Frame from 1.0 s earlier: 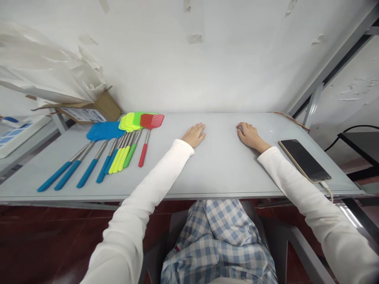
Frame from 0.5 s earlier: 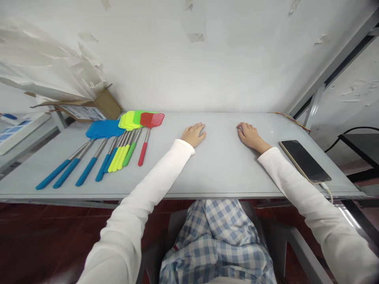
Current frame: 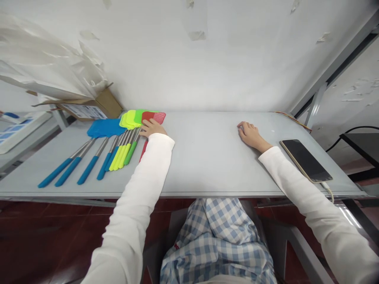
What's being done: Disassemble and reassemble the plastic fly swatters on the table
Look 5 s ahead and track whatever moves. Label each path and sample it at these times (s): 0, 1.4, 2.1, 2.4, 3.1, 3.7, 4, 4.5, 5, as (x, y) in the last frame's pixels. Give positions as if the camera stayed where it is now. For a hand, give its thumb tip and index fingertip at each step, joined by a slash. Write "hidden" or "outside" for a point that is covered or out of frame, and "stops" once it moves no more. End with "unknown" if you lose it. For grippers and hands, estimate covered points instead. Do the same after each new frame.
red fly swatter: (148, 133) (220, 134) (221, 129) (220, 127) (218, 117) (218, 115) (220, 116) (220, 122) (221, 126)
left hand: (157, 126)/(153, 119) (218, 136)/(216, 135) (216, 131)/(216, 130) (213, 129)/(211, 130) (189, 121)/(187, 123) (184, 120)/(180, 119) (184, 121)/(178, 123) (198, 124)/(192, 127) (212, 128)/(205, 130)
right hand: (240, 130)/(237, 127) (225, 135)/(222, 136) (226, 131)/(220, 130) (228, 129)/(223, 129) (257, 116)/(251, 115) (259, 114)/(256, 114) (264, 114)/(261, 116) (238, 121)/(234, 125) (226, 126)/(223, 129)

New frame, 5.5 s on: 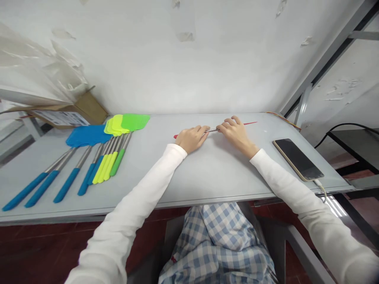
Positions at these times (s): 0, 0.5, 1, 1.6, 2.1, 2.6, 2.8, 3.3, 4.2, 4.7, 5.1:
red fly swatter: (214, 130) (214, 129) (216, 122) (222, 123) (221, 119) (210, 121) (210, 121) (208, 121) (205, 120) (208, 123) (211, 126)
left hand: (208, 133)/(207, 129) (209, 132)/(204, 133) (196, 126)/(191, 129) (195, 127)/(187, 130) (175, 123)/(169, 128) (162, 122)/(154, 129) (161, 122)/(154, 130) (142, 124)/(136, 133) (140, 121)/(139, 130) (166, 120)/(166, 128) (177, 122)/(177, 131)
right hand: (221, 129)/(218, 131) (221, 126)/(214, 127) (236, 118)/(231, 119) (229, 118)/(233, 122) (242, 112)/(246, 120) (241, 112)/(246, 121) (240, 113)/(246, 121) (255, 111)/(259, 122) (254, 110)/(258, 119) (238, 114)/(241, 123) (231, 118)/(238, 127)

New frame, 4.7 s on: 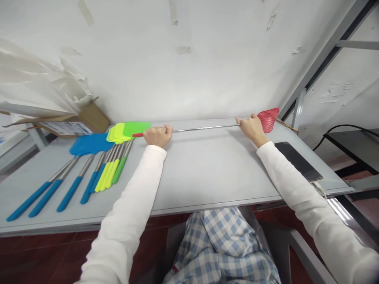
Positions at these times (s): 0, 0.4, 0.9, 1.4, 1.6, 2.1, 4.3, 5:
red fly swatter: (207, 128) (210, 131) (204, 129) (197, 130) (201, 127) (207, 133) (208, 135) (179, 108)
left hand: (166, 127)/(166, 135) (177, 128)/(177, 137) (169, 126)/(167, 135) (164, 126)/(161, 136) (168, 126)/(166, 136) (190, 128)/(189, 139) unknown
right hand: (235, 119)/(239, 127) (229, 123)/(236, 131) (227, 123)/(232, 125) (229, 127)/(230, 130) (232, 124)/(231, 128) (216, 133)/(218, 136) (222, 127)/(223, 125) (224, 118)/(215, 127)

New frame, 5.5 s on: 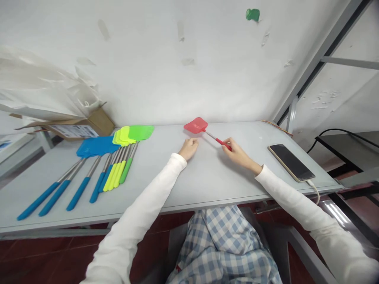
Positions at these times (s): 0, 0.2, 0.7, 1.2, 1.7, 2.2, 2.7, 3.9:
red fly swatter: (208, 134) (241, 136) (246, 140) stops
green fly swatter: (134, 149) (134, 149) (140, 147) (188, 136) (210, 137) (211, 136) (212, 125) (215, 126)
left hand: (197, 141)/(200, 142) (160, 145)/(153, 139) (138, 156)/(134, 153) (180, 144)/(180, 140) (203, 139)/(202, 139) (207, 139)/(204, 141) (191, 132)/(187, 136) (173, 134)/(170, 136)
right hand: (223, 146)/(224, 146) (249, 148)/(250, 148) (252, 152)/(256, 155) unknown

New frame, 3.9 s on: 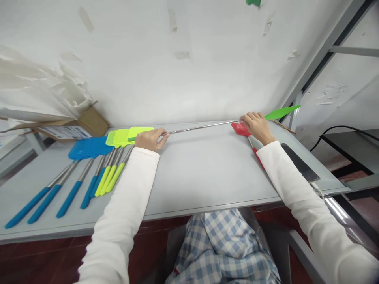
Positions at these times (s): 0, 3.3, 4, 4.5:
green fly swatter: (213, 125) (225, 133) (213, 132) (209, 140)
left hand: (169, 134)/(166, 136) (190, 145)/(188, 134) (191, 140)/(191, 139) (204, 142)/(202, 142)
right hand: (242, 121)/(241, 122) (221, 135)/(225, 133) (230, 128)/(229, 132) (213, 138)/(212, 143)

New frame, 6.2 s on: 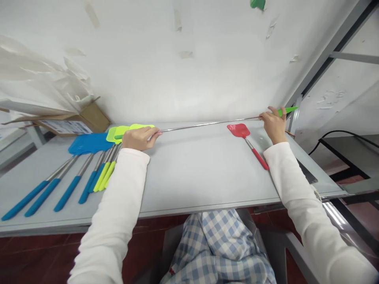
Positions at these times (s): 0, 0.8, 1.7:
green fly swatter: (207, 124) (204, 129) (205, 138)
right hand: (264, 117)/(259, 120) (232, 125)/(230, 128) (214, 138)/(212, 140)

